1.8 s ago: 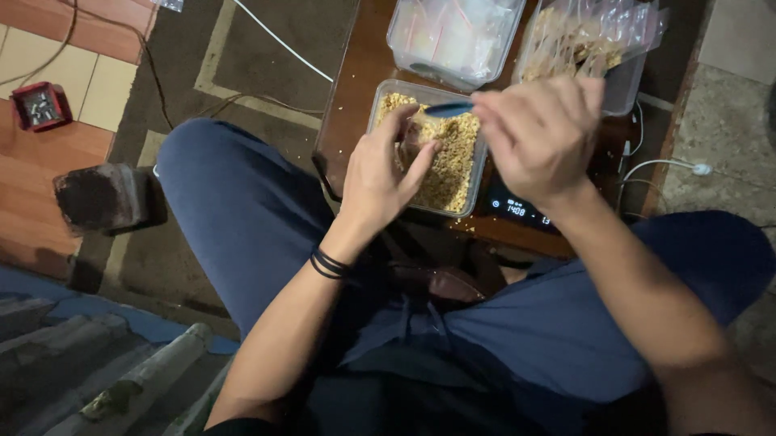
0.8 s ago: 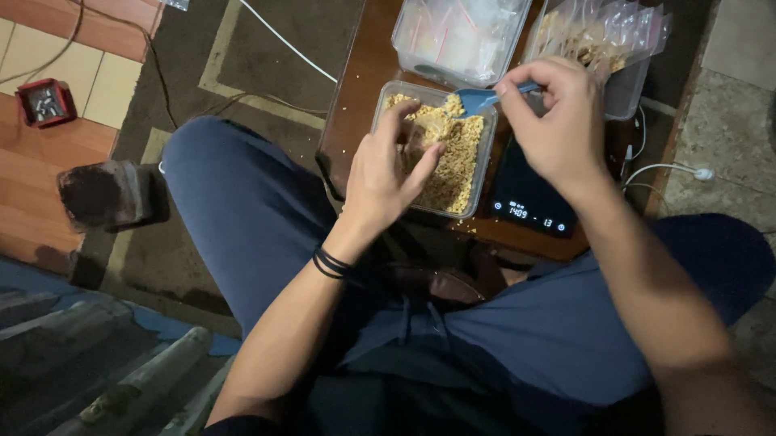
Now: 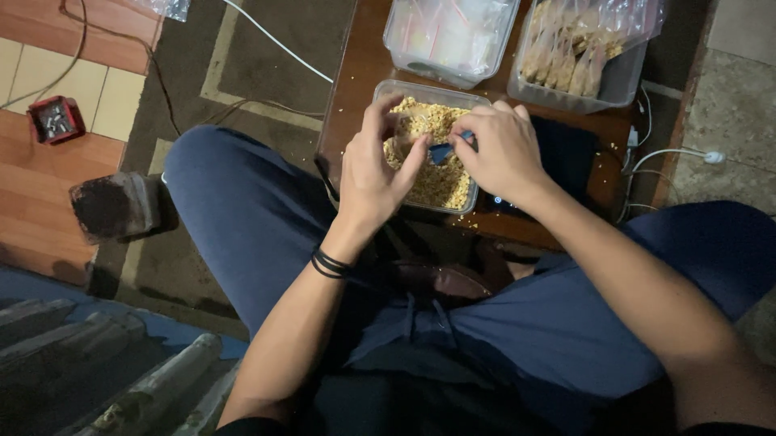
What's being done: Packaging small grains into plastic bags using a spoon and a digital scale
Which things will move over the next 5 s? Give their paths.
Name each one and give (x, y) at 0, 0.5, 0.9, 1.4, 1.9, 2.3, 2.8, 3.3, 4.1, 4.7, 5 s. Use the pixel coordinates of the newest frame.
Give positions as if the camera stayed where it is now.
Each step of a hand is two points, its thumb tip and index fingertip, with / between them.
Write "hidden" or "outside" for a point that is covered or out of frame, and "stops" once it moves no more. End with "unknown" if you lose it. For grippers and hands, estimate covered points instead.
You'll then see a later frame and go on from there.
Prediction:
blue plastic spoon: (451, 147) (475, 97) (457, 95) (450, 150) (475, 102) (448, 108) (464, 122) (457, 121) stops
small clear zip bag of grains: (409, 130) (415, 129) (414, 130) (410, 128) (415, 129) (418, 133) (410, 133) (432, 130) (416, 138) (420, 135) (418, 141)
left hand: (428, 142)/(403, 97) (430, 143)/(406, 98) (430, 144)/(405, 100) (427, 142)/(402, 97) (432, 144)/(401, 96) (435, 145)/(407, 96) (438, 145)/(410, 98) (458, 172)/(419, 98) (411, 159)/(413, 126) (416, 145)/(414, 119) (419, 157)/(413, 132)
right hand: (454, 141)/(456, 140) (490, 78)/(490, 87) (479, 83)/(492, 81) (451, 144)/(458, 145) (488, 82)/(490, 94) (471, 95)/(476, 94) (469, 113)/(475, 104) (435, 153)/(436, 121) (441, 139)/(440, 119) (447, 135)/(440, 127) (445, 133)/(440, 132)

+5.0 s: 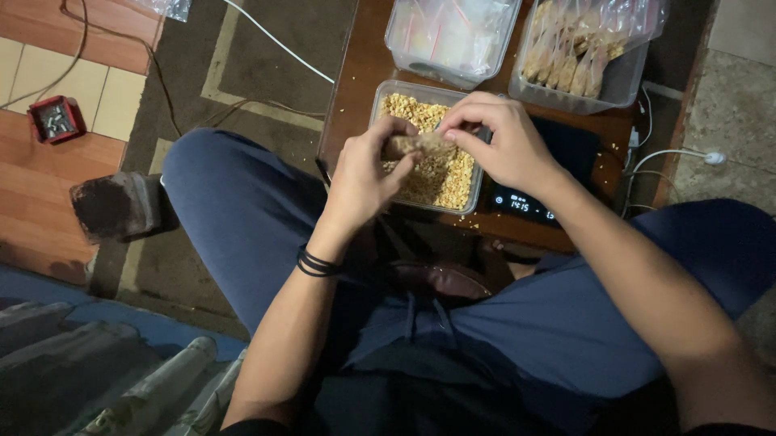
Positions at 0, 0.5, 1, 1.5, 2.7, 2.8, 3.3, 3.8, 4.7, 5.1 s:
small clear zip bag of grains: (420, 144) (418, 143) (424, 161) (427, 159) (425, 159) (425, 157) (426, 157) (434, 149) (443, 133) (442, 138)
left hand: (420, 160)/(415, 135) (420, 159)/(418, 131) (425, 180)/(417, 158) (430, 175)/(422, 150) (430, 174)/(419, 155) (431, 173)/(422, 152) (447, 177)/(423, 152) (443, 170)/(422, 154) (459, 158)/(455, 134) (466, 163)/(454, 126)
right hand: (447, 136)/(442, 135) (446, 138)/(442, 135) (431, 152)/(428, 146) (436, 148)/(433, 141) (434, 147)/(423, 110) (432, 147)/(426, 112) (438, 144)/(445, 141) (444, 133)/(449, 132) (453, 139)/(459, 91) (460, 134)/(459, 102)

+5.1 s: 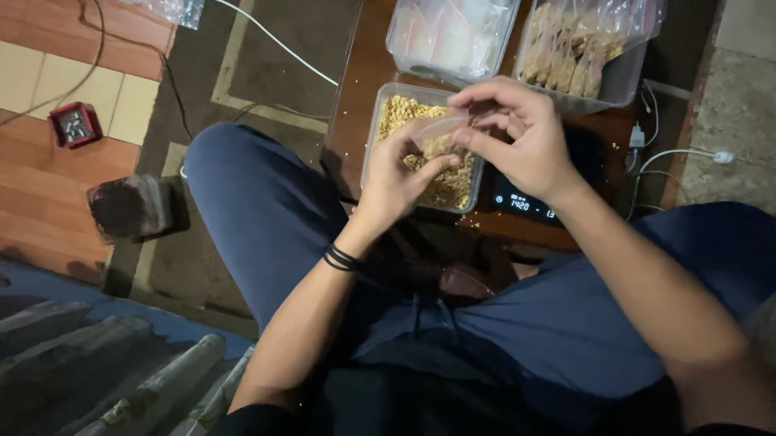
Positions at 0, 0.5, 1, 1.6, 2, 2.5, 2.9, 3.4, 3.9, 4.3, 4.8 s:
small clear zip bag of grains: (439, 137) (455, 133) (438, 125) (436, 137) (437, 141) (434, 143) (437, 144) (438, 140) (437, 139) (430, 151) (446, 142)
left hand: (462, 160)/(451, 125) (469, 169)/(455, 118) (439, 133)/(432, 124) (424, 135)/(424, 123) (427, 137)/(428, 125) (425, 138)/(427, 126) (427, 138)/(430, 128) (427, 137)/(430, 127) (422, 138)/(424, 129) (438, 164)/(423, 156) (474, 173)/(466, 128)
right hand: (456, 132)/(454, 102) (477, 111)/(475, 107) (474, 111)/(473, 101) (460, 128)/(460, 128) (459, 138)/(454, 119) (457, 140)/(456, 137) (458, 141)/(454, 139) (460, 137)/(452, 126) (460, 130)/(453, 133) (440, 130)/(432, 116) (465, 119)/(457, 112)

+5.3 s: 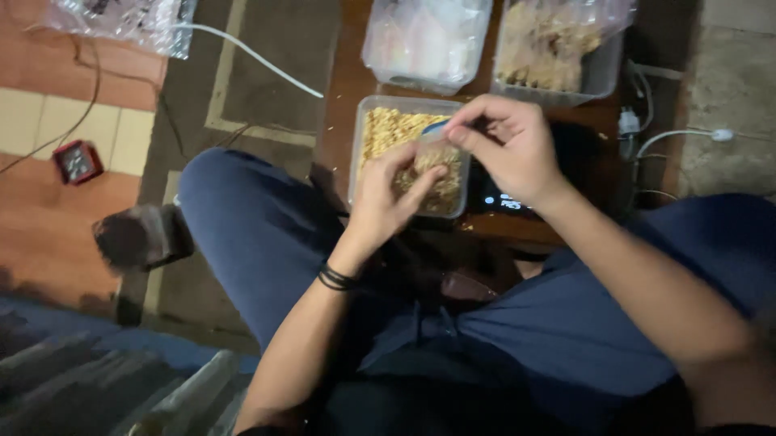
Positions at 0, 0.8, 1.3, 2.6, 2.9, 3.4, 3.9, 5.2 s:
small clear zip bag of grains: (436, 155) (606, 74) (648, 39) (616, 45) (612, 49) (589, 72) stops
left hand: (443, 173)/(424, 169) (510, 112)/(500, 122) (589, 70)/(588, 44) (598, 51)/(597, 42) (591, 56)/(589, 32) (457, 23)/(456, 0) (415, 44)/(406, 38) (484, 189)/(485, 180)
right hand: (446, 128)/(447, 124) (649, 38)/(654, 40) (678, 22)/(682, 35) (651, 63)/(627, 60) (630, 65)/(623, 73) (585, 78)/(585, 55) (647, 38)/(646, 32) (486, 187)/(488, 169)

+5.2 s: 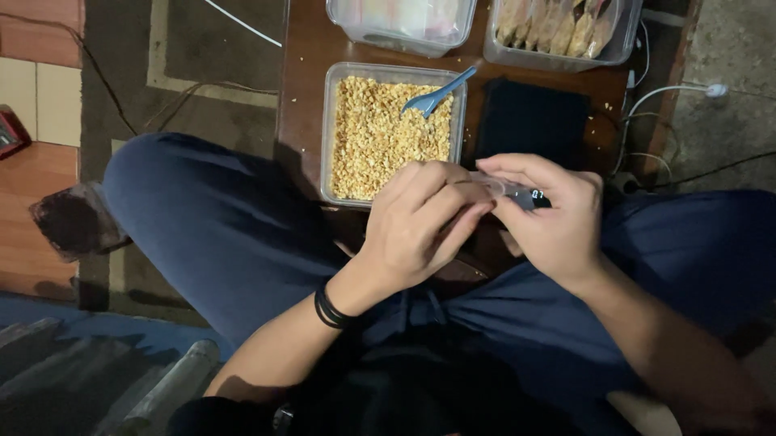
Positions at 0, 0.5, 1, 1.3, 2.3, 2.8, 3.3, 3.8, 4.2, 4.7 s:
small empty clear zip bag: (500, 188) (508, 155) (501, 153) (501, 146) (448, 148) (475, 172) (479, 175) (481, 161) (466, 182) (430, 170)
left hand: (485, 204)/(485, 190) (467, 189)/(460, 186) (466, 188)/(461, 182) (470, 194)/(449, 172) (460, 177)/(403, 90) (443, 166)/(445, 162) (466, 194)/(465, 166) (461, 187)/(452, 180) (489, 217)/(461, 146) (447, 191)/(422, 136)
right hand: (482, 185)/(485, 165) (551, 134)/(542, 146) (532, 146)/(514, 139) (549, 120)/(519, 135) (487, 121)/(475, 117) (490, 147)/(476, 112) (477, 164)/(477, 155) (470, 182)/(464, 124) (439, 214)/(455, 172) (446, 191)/(454, 161)

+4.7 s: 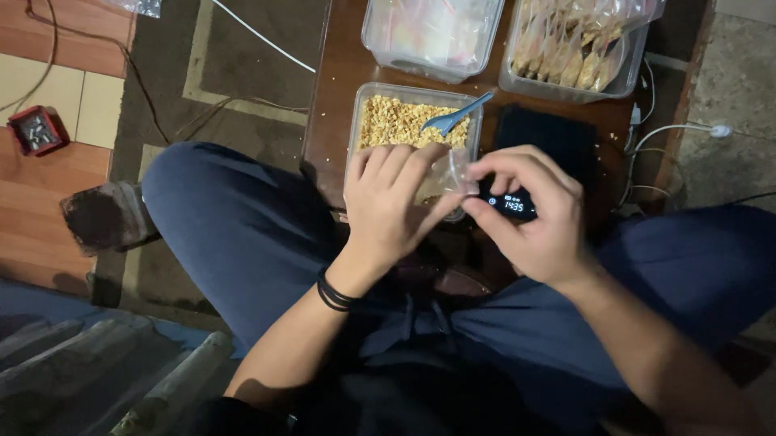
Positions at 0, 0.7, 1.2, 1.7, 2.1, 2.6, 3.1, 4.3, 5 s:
blue plastic spoon: (458, 115) (458, 115) (458, 115) (458, 115) (458, 115) (444, 124) (438, 159) (420, 150) (457, 126)
small empty clear zip bag: (451, 177) (474, 160) (487, 140) (445, 187) (421, 181) (351, 131) (356, 138) (352, 139) (369, 142)
left hand: (464, 198)/(446, 147) (447, 166)/(437, 172) (447, 167)/(443, 130) (459, 209)/(457, 172) (445, 199)/(438, 164) (374, 137)/(347, 105) (381, 145)/(351, 109) (378, 143)/(346, 108) (391, 151)/(368, 120)
right hand: (464, 196)/(473, 169) (507, 154)/(505, 157) (528, 137)/(529, 144) (472, 195)/(473, 192) (463, 195)/(457, 161) (446, 120)/(446, 120) (439, 155)/(436, 152) (426, 148)/(418, 139) (462, 113)/(454, 114)

